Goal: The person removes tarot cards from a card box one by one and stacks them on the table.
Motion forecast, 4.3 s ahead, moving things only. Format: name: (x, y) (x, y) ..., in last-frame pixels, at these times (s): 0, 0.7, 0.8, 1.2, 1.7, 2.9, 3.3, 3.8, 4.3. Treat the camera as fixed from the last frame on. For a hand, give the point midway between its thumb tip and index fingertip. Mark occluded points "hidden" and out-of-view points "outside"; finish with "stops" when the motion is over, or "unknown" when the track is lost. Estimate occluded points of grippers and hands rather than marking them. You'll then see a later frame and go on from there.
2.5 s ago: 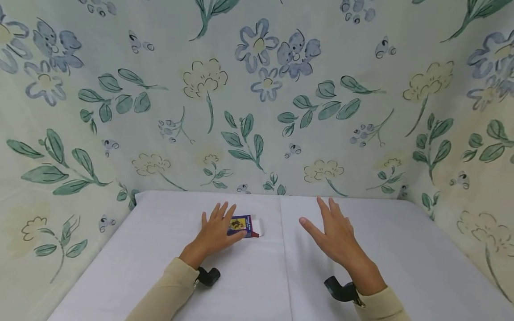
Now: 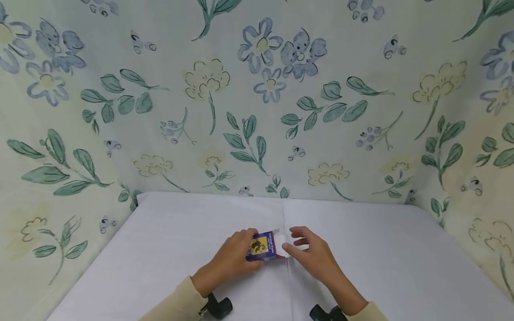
tarot card with red-winged angel and blue figure: hidden hidden hidden hidden hidden (284, 250) (287, 250) (288, 246) (291, 242)
right hand: (290, 238) (288, 245) (288, 246) (286, 248) (285, 248) (289, 249) (293, 247) (299, 242) (305, 237)

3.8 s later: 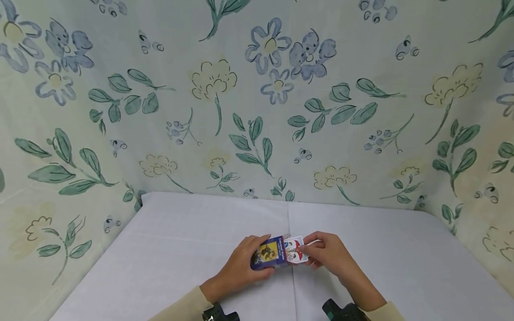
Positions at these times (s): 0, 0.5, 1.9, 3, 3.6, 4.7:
blue tarot card box: (268, 253) (268, 252) (266, 245) (263, 240) stops
tarot card with red-winged angel and blue figure: (294, 251) (297, 247) (310, 237) (317, 227) (324, 222) (331, 220)
left hand: (277, 253) (275, 253) (274, 247) (271, 241) stops
right hand: (305, 247) (312, 242) (332, 229) (341, 223) (347, 224) (352, 228)

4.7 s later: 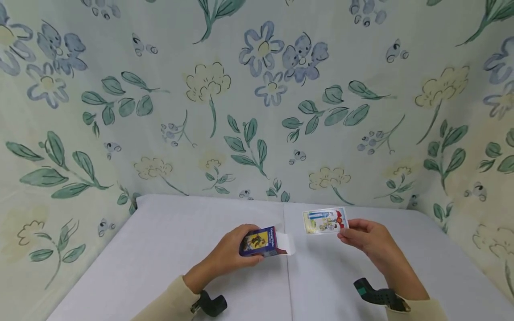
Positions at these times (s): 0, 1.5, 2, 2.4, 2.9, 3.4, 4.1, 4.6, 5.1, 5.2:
tarot card with red-winged angel and blue figure: (325, 220) (326, 245) (326, 251) (327, 254) (326, 257) stops
right hand: (346, 228) (345, 231) (340, 234) (339, 238) (339, 243) (339, 245) (338, 245) (337, 246) (335, 243) (333, 240)

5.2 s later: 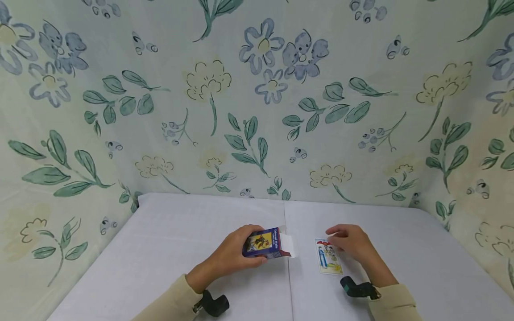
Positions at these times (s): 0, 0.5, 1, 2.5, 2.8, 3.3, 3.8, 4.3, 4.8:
right hand: (334, 238) (322, 232) (312, 232) (291, 245) (289, 246) (289, 246) (290, 246) (292, 244) (292, 242)

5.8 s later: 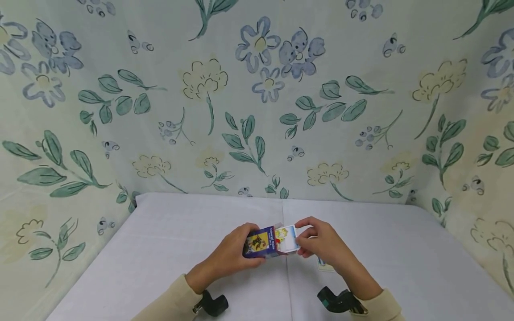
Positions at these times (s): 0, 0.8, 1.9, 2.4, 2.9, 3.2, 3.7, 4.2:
yellow tarot card with red and blue figure: (287, 239) (291, 234) (304, 220) (309, 218) (315, 219) (318, 218) (324, 215) (326, 220)
right hand: (299, 234) (312, 228) (330, 217) (335, 217) (338, 217) (341, 216) stops

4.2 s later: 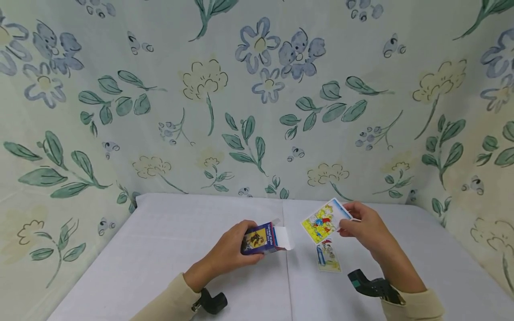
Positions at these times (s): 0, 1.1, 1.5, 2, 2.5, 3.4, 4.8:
yellow tarot card with red and blue figure: (326, 221) (332, 231) (331, 235) (333, 241) (332, 247) (328, 252) (327, 253)
right hand: (343, 216) (346, 220) (343, 225) (347, 231) (344, 237) (340, 241) (339, 244)

